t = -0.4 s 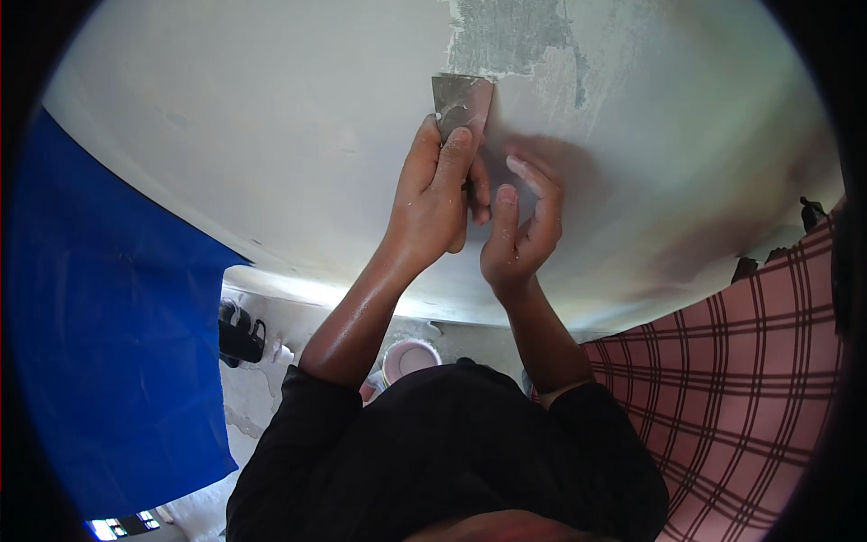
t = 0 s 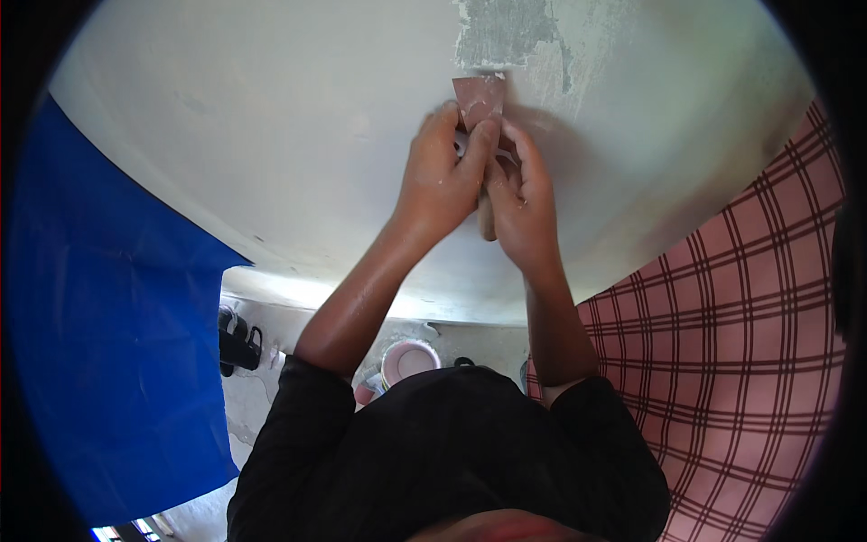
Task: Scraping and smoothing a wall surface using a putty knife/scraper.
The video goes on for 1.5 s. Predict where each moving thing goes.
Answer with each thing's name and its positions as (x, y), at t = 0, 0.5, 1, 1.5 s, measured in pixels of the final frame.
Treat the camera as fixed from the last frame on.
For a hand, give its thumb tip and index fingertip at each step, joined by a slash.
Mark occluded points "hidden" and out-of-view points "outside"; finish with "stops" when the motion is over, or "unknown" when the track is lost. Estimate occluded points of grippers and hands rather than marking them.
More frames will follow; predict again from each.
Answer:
metal putty knife with wooden handle: (481, 119) (534, 121) (534, 122) (525, 118)
left hand: (486, 124)/(475, 133) (434, 75)/(438, 43) (429, 88)/(446, 61) (411, 104)/(420, 75)
right hand: (485, 155)/(494, 124) (534, 130)/(533, 115) (527, 119)/(517, 133) (517, 115)/(506, 136)

